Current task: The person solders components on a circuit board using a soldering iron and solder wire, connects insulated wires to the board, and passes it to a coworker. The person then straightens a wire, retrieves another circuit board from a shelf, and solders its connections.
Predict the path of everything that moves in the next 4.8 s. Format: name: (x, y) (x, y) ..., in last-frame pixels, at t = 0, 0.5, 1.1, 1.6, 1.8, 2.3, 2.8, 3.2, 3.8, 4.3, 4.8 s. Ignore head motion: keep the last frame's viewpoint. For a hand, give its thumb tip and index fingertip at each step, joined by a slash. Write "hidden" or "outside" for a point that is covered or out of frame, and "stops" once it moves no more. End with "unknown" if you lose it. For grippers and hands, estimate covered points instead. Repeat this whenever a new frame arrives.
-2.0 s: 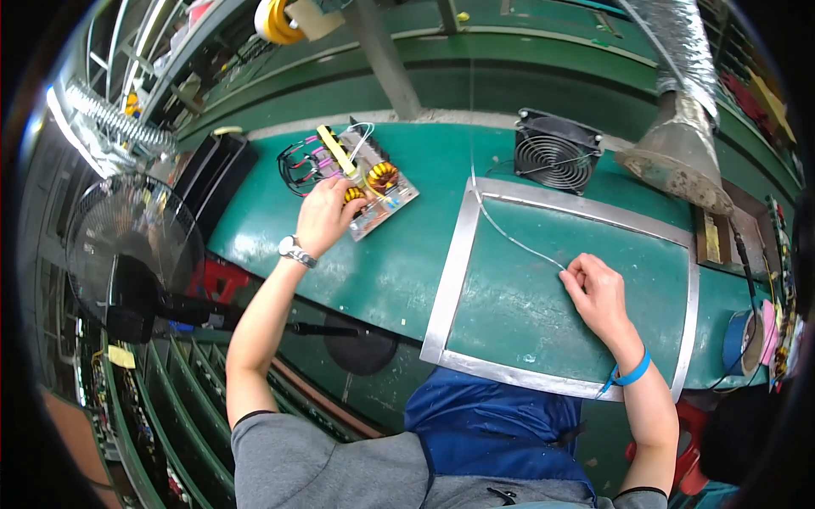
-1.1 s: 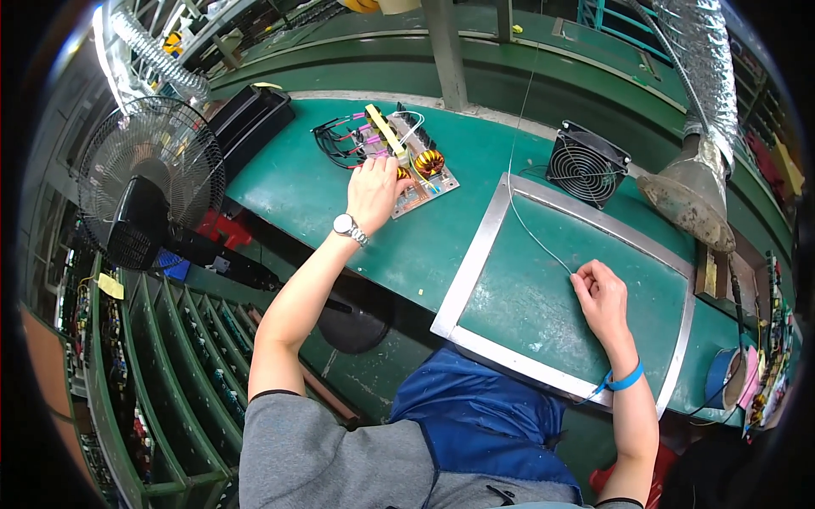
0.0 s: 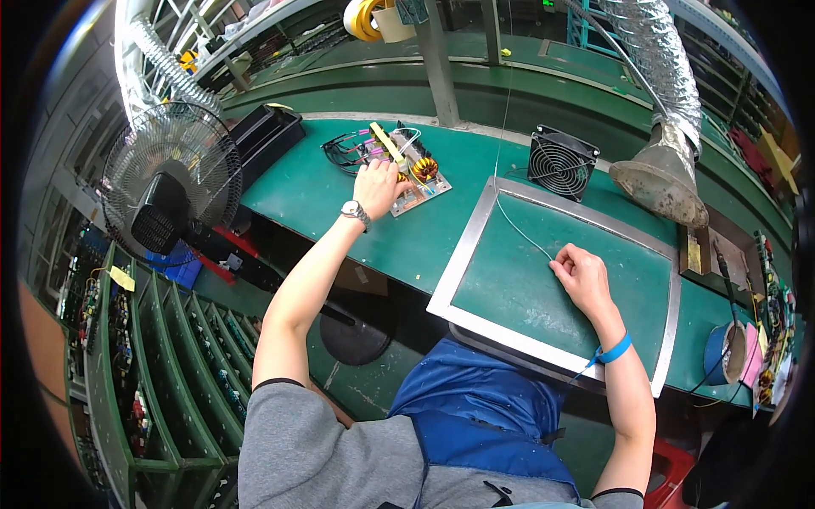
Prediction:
green circuit board with coils and wires: (402, 167) (401, 164) (420, 206) (573, 306) (576, 313) stops
thin silver solder wire: (507, 219) (507, 218) (522, 195) (522, 195) (522, 195) (522, 195) (525, 171) (602, 159) (601, 163) stops
soldering iron with black handle: (723, 267) (723, 267) (723, 267) (723, 267) (723, 267) (723, 267) (736, 276) (716, 299) (684, 249) (657, 215) (640, 204)
left hand: (410, 185)/(393, 174) (407, 179)/(390, 167) (382, 131)/(408, 135) (567, 228)/(575, 248) (541, 204)/(535, 222) (528, 254)/(532, 247) (515, 227)/(515, 221) (566, 224)/(560, 221) (610, 238)/(600, 238) (604, 237)/(592, 236) (599, 228)/(589, 230)
right hand: (556, 266)/(563, 263) (556, 266)/(564, 265) (550, 274)/(545, 247) (607, 338)/(606, 331) (610, 342)/(611, 341) (742, 296)/(726, 294) (753, 319)/(746, 313) (741, 372)/(735, 344) (724, 309)/(719, 305) (701, 276)/(701, 280) (677, 264)/(679, 267)

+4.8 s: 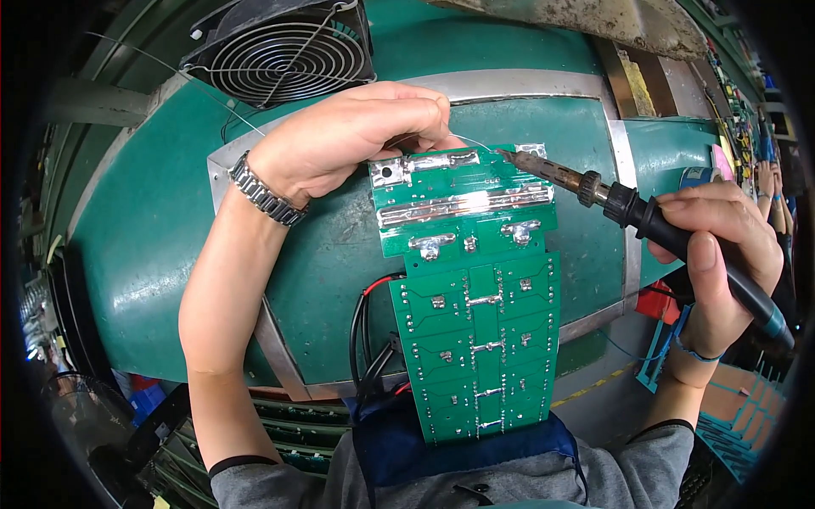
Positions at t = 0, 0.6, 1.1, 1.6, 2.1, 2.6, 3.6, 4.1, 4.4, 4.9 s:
thin silver solder wire: (246, 121) (255, 139) (265, 134) (363, 146) (386, 309) (276, 381) (309, 368) (419, 385) (428, 360) (469, 401)
soldering iron with black handle: (643, 218) (610, 202) (644, 217) (719, 272) (731, 286) (733, 297) (682, 347) (678, 362) (673, 355) (674, 367)
left hand: (443, 126)/(423, 145) (452, 133)/(423, 149) (453, 130)/(422, 146) (449, 130)/(425, 145) (439, 120)/(404, 138) (426, 107)/(410, 136) (461, 331)/(489, 318) (482, 299)/(505, 285) (493, 296)/(516, 280) (499, 289)/(525, 275)
right hand: (689, 244)/(675, 205) (669, 224)/(662, 188) (703, 237)/(692, 204) (751, 317)/(736, 269) (742, 290)/(736, 269) (750, 328)/(742, 289) (699, 339)/(690, 310) (696, 325)/(675, 301) (676, 306)/(663, 286) (672, 312)/(662, 291)

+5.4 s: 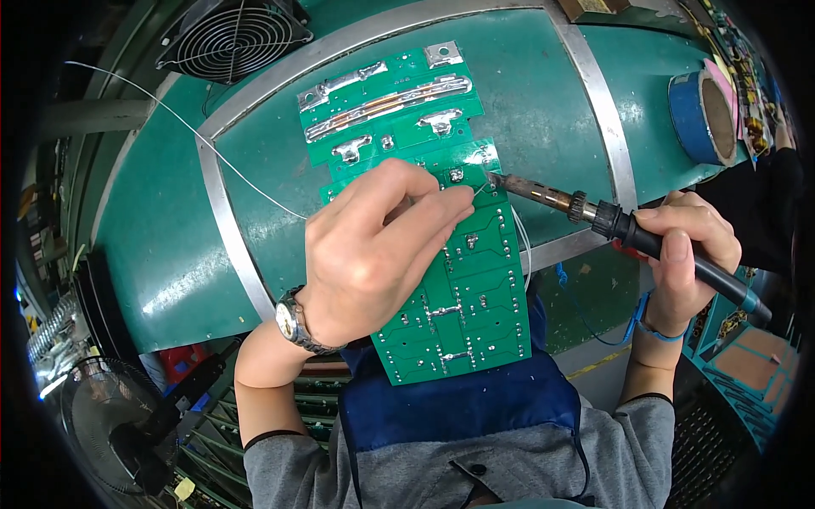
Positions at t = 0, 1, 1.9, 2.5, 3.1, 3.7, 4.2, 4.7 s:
thin silver solder wire: (237, 173) (255, 183) (257, 233) (271, 271) (279, 283) (285, 299) (285, 280) (207, 172)
soldering iron with black handle: (624, 227) (629, 289) (623, 327) (620, 345) (623, 362) (620, 379) (628, 376) (624, 270)
left hand: (447, 216)/(460, 195) (464, 265)/(485, 248) (460, 299)/(491, 286) (465, 316)/(490, 309) (467, 338)/(493, 332) (470, 358)/(501, 347) (460, 342)/(491, 332) (423, 189)/(438, 171)
right hand: (664, 237)/(648, 211) (671, 306)/(655, 278) (657, 346)/(645, 317) (649, 357)/(640, 333) (651, 381)/(642, 348) (646, 403)/(637, 369) (659, 406)/(649, 369) (662, 295)/(652, 259)

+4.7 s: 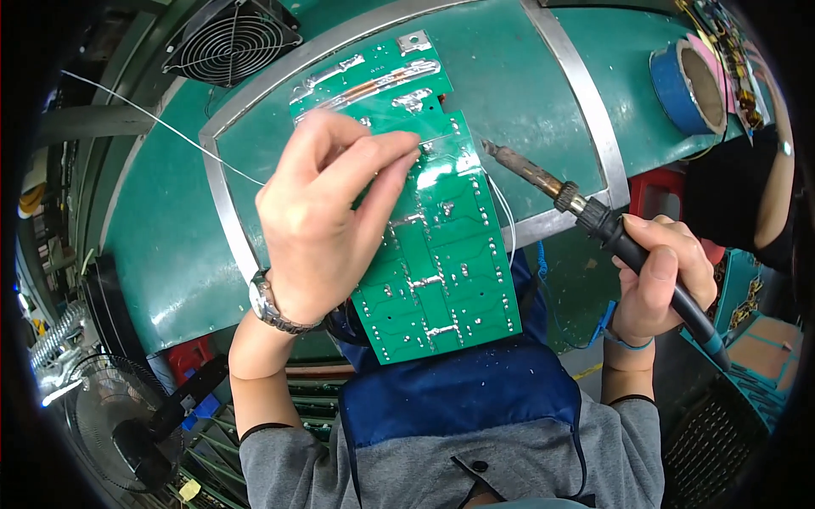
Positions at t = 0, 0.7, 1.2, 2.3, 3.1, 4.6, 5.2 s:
thin silver solder wire: (204, 150) (216, 147) (228, 156) (244, 172) (256, 199) (274, 257) (280, 271)
soldering iron with black handle: (606, 227) (589, 220) (572, 247) (594, 295) (586, 329) (591, 373) (591, 387)
left hand: (396, 160)/(406, 140) (399, 169)/(415, 147) (412, 190)/(427, 168) (431, 229)/(446, 210) (438, 271)/(462, 257) (452, 319)/(476, 310) (450, 339)/(482, 326)
right hand: (650, 248)/(635, 213) (629, 240)/(616, 216) (612, 270)/(603, 244) (633, 335)/(623, 294) (623, 368)/(613, 332) (624, 413)/(615, 373) (619, 427)/(612, 390)

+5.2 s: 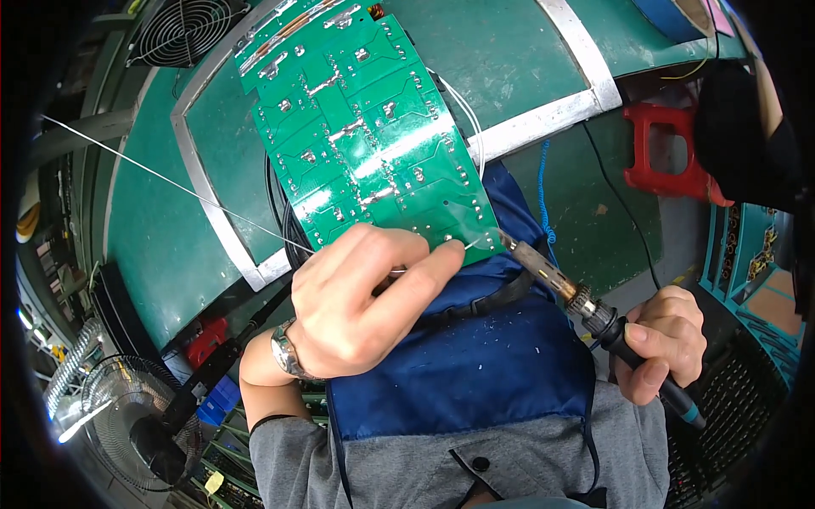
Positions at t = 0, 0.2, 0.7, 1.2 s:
green circuit board with coils and wires: (349, 120) (349, 120) (349, 120) (375, 91)
thin silver solder wire: (222, 209) (233, 208) (226, 195) (252, 137)
soldering iron with black handle: (605, 324) (598, 331) (590, 338) (710, 127)
left hand: (423, 274)/(454, 249) (431, 282)/(463, 257) (428, 269)/(451, 252) (488, 220)/(515, 199)
right hand: (645, 378)/(632, 327) (636, 383)/(624, 335) (626, 384)/(618, 342) (756, 172)/(729, 131)

